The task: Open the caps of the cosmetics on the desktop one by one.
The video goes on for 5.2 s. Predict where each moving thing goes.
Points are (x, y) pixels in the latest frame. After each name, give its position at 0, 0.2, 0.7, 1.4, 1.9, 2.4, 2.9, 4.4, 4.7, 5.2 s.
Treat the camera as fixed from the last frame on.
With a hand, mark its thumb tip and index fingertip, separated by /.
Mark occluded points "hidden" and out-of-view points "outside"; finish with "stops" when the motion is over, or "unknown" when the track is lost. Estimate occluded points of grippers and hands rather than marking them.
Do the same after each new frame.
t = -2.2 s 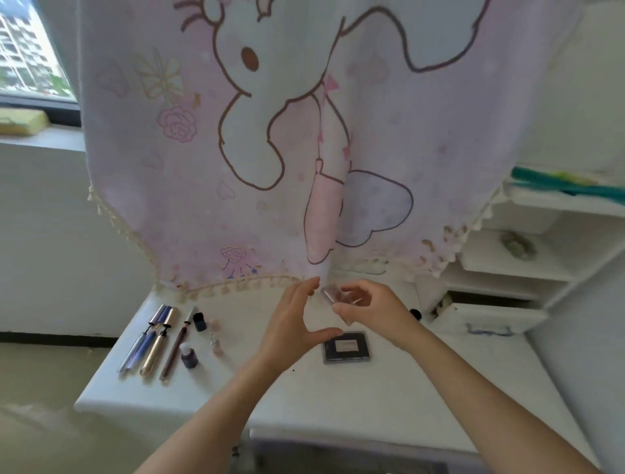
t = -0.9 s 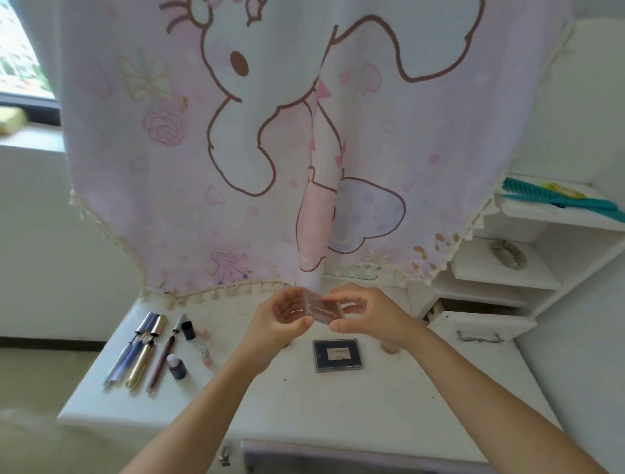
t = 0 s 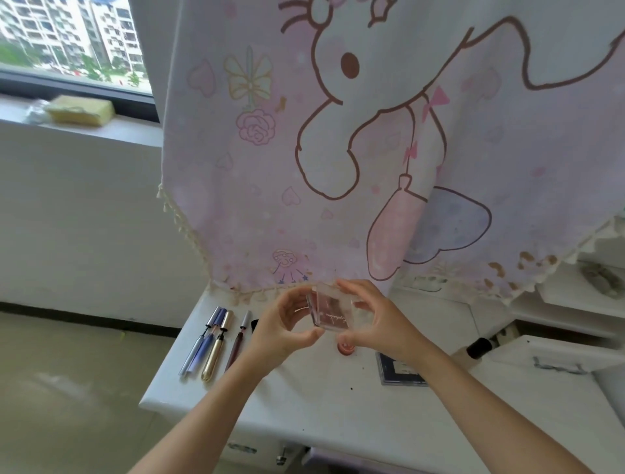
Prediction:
clear eyeshadow palette: (331, 308) (332, 324) (347, 327) (334, 321) (316, 355) (315, 361) (309, 365) (323, 366) stops
small round blush pot: (346, 349) (346, 349) (346, 349) (346, 349) (346, 349) (346, 349) (346, 349) (351, 305) (354, 302) (358, 306)
round pink pot lid: (346, 345) (346, 345) (346, 345) (346, 345) (346, 345) hidden hidden (356, 302) (362, 301) (365, 303)
left hand: (323, 333)/(317, 294) (334, 347)/(327, 304) (353, 346)/(337, 315) (340, 337)/(324, 319) (322, 378)/(287, 340) (341, 388)/(305, 357) (339, 398)/(296, 366) (356, 320)/(349, 295) (362, 318)/(361, 291) (365, 322)/(372, 297)
right hand: (330, 335)/(330, 280) (340, 290)/(339, 285) (344, 311)/(339, 314) (333, 311)/(332, 314) (318, 325)/(319, 337) (303, 341)/(301, 338) (309, 346)/(305, 342) (349, 290)/(345, 302) (353, 293)/(354, 298) (358, 307)/(359, 297)

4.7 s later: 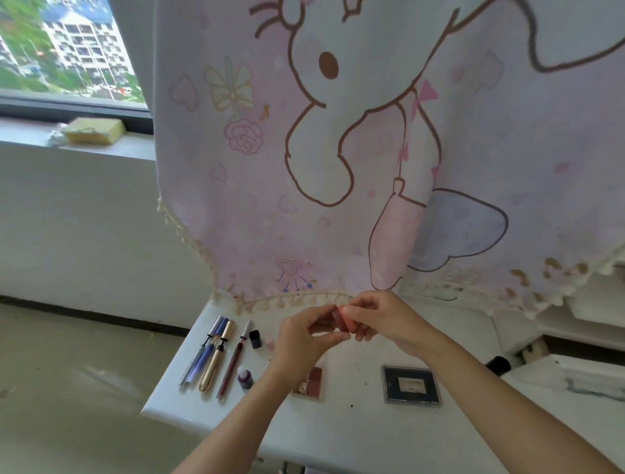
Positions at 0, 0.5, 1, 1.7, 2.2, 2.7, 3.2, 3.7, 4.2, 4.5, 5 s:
small round blush pot: (339, 320) (342, 324) (359, 320) (363, 328) (355, 351) (353, 371) (348, 376) stops
round pink pot lid: (347, 319) (349, 321) (367, 320) (374, 327) (386, 340) (375, 366) (361, 370) (365, 373) stops
black powder compact: (410, 385) (410, 385) (410, 385) (410, 385) (410, 385) (410, 385) (410, 385) (394, 389) (408, 372) (418, 350) (423, 355)
left hand: (349, 337)/(347, 308) (352, 341)/(356, 315) (365, 338)/(369, 312) (368, 347)/(367, 323) (360, 364)/(356, 341) (355, 373)/(346, 356) (355, 401)/(346, 386) (347, 413)/(336, 379) (373, 368)/(364, 337) (410, 366)/(406, 313) (416, 363)/(411, 313)
right hand: (338, 309)/(340, 315) (344, 325)/(344, 314) (358, 307)/(361, 318) (370, 336)/(366, 318) (379, 348)/(375, 330) (372, 377)/(367, 355) (362, 371)/(355, 357) (398, 397)/(388, 358) (410, 389)/(408, 347) (420, 373)/(408, 323) (427, 373)/(408, 320)

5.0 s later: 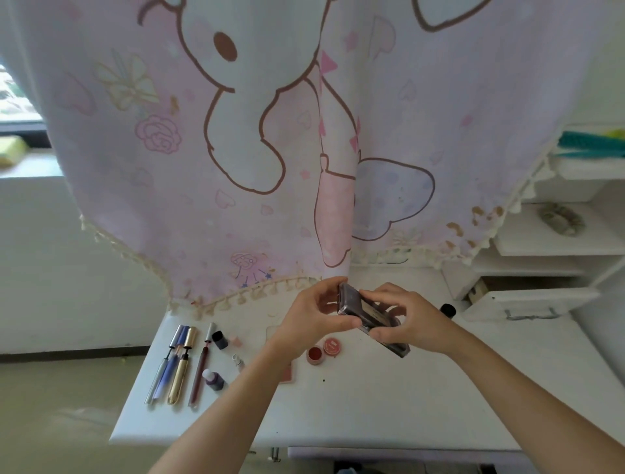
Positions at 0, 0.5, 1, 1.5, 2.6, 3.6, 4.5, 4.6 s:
black powder compact: (372, 319) (366, 324) (363, 324) (367, 354) (377, 348) (374, 353) stops
beige foundation bottle: (432, 330) (432, 330) (432, 330) hidden hidden (431, 327) (406, 309) (392, 312)
black foundation bottle cap: (446, 311) (446, 311) (446, 311) (446, 311) (446, 311) (445, 312) (438, 289) (426, 289)
left hand: (362, 327)/(353, 282) (349, 325)/(345, 285) (352, 297)/(343, 276) (379, 338)/(369, 294) (355, 329)/(363, 322) (346, 315)/(337, 299) (407, 334)/(398, 293) (414, 335)/(411, 300)
right hand: (370, 335)/(351, 289) (363, 335)/(346, 297) (362, 320)/(355, 295) (374, 315)/(358, 306) (403, 326)/(398, 326) (439, 310)/(437, 299) (415, 290)/(425, 291) (401, 291)/(411, 292)

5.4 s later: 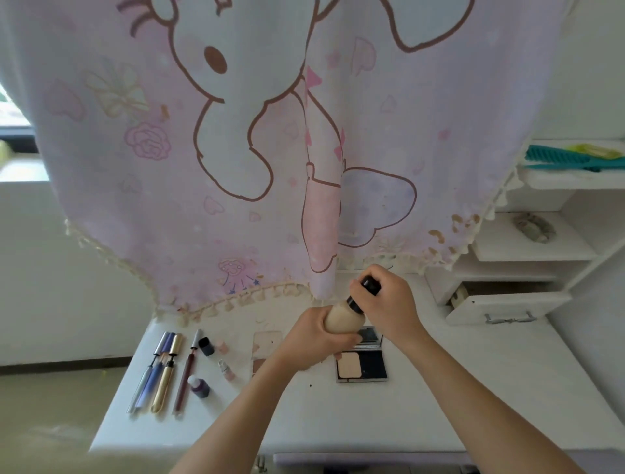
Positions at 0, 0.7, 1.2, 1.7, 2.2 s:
beige foundation bottle: (343, 319) (281, 327) (307, 327) (425, 333) (425, 344)
black foundation bottle cap: (365, 290) (307, 301) (336, 298) (489, 316) (457, 335)
left hand: (361, 339)/(355, 331) (303, 351)/(290, 342) (314, 363)/(308, 350) (447, 350)/(432, 336) (440, 353)/(429, 342)
right hand: (350, 283)/(358, 292) (300, 274)/(303, 294) (342, 273)/(343, 284) (474, 305)/(477, 306) (450, 342)/(443, 330)

